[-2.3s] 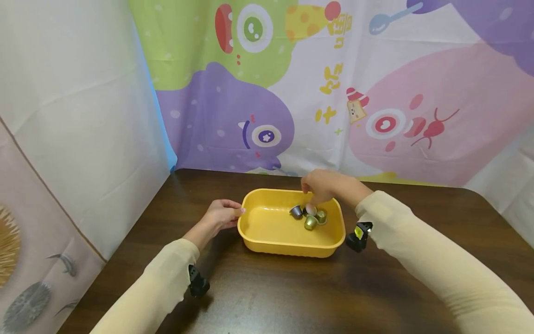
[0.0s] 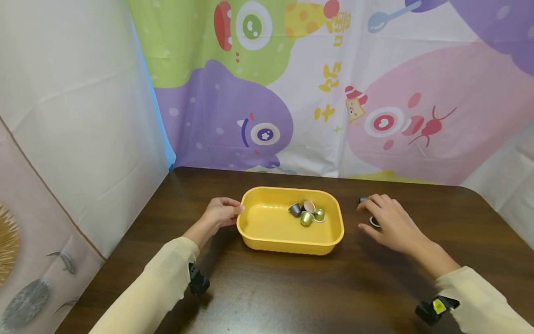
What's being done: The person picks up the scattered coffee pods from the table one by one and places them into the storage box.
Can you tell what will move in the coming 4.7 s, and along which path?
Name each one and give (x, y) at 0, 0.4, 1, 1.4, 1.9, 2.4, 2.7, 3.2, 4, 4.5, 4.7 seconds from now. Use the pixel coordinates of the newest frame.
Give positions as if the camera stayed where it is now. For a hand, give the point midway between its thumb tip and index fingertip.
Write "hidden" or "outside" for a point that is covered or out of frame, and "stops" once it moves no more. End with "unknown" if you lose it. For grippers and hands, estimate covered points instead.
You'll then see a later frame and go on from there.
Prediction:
dark gray coffee pod with foil lid: hidden (392, 229) (392, 229) (393, 229) (393, 230) (392, 229) (390, 230) (389, 232) (381, 231) (376, 229) (374, 229)
right hand: (352, 217) (362, 220) (376, 225) (380, 229) (380, 228) (378, 228) (376, 229) (374, 232) (365, 229) (361, 228) (360, 228)

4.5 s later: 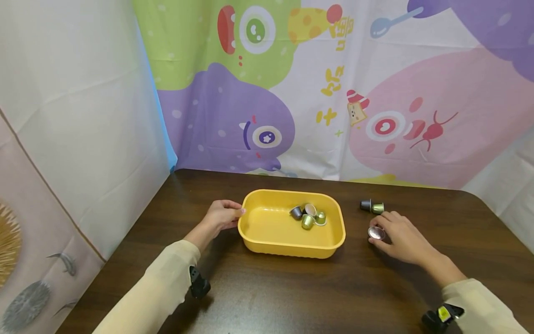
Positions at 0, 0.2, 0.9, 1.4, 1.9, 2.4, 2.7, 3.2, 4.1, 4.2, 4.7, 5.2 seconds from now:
dark gray coffee pod with foil lid: (377, 233) (376, 232) (373, 230) (372, 229) (371, 229) (372, 228) (372, 228) (371, 229) (368, 227) (368, 226) (367, 224) (366, 221)

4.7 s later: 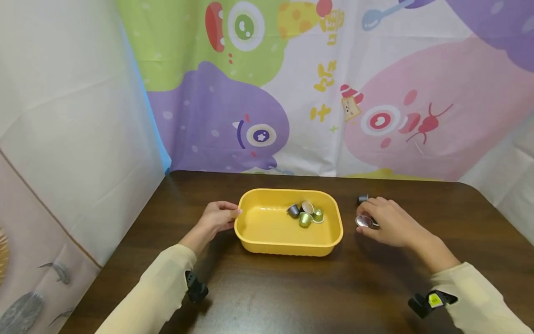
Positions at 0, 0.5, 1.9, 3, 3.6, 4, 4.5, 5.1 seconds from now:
dark gray coffee pod with foil lid: (363, 221) (364, 217) (354, 213) (348, 209) (335, 205) (330, 203) (320, 200) (312, 195)

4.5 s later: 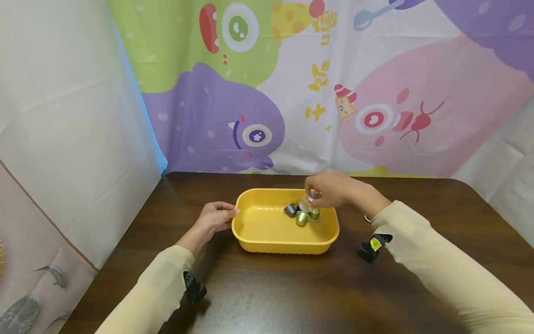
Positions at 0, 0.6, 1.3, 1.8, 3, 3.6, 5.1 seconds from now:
dark gray coffee pod with foil lid: (314, 196) (304, 192) (312, 220) stops
right hand: (306, 199) (297, 195) (295, 198) (298, 202) (338, 202) (365, 208) (382, 226)

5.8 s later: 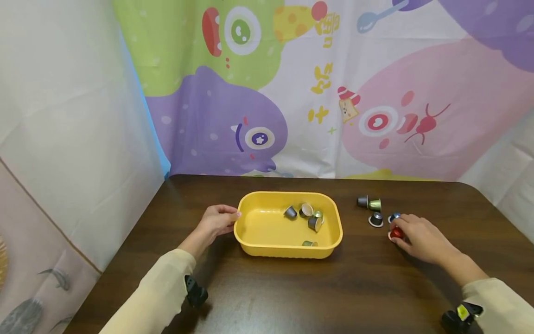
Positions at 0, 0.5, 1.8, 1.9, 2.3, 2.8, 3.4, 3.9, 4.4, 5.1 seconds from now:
red coffee pod: (395, 234) (389, 229) (372, 224) (371, 224) (370, 221) (364, 217) (355, 214) (345, 209) (335, 207) (324, 200)
right hand: (382, 231) (375, 228) (360, 224) (360, 224) (357, 221) (352, 217) (345, 214) (334, 211) (325, 208) (316, 205)

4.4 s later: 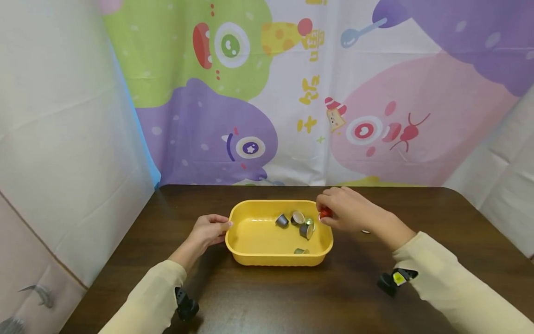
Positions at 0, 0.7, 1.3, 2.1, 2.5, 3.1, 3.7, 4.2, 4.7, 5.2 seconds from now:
red coffee pod: (325, 213) (315, 206) (307, 202) (296, 199) (287, 249) stops
right hand: (316, 214) (307, 212) (301, 207) (291, 202) (293, 204) (292, 212) (301, 216) (320, 215) (341, 214) (353, 217)

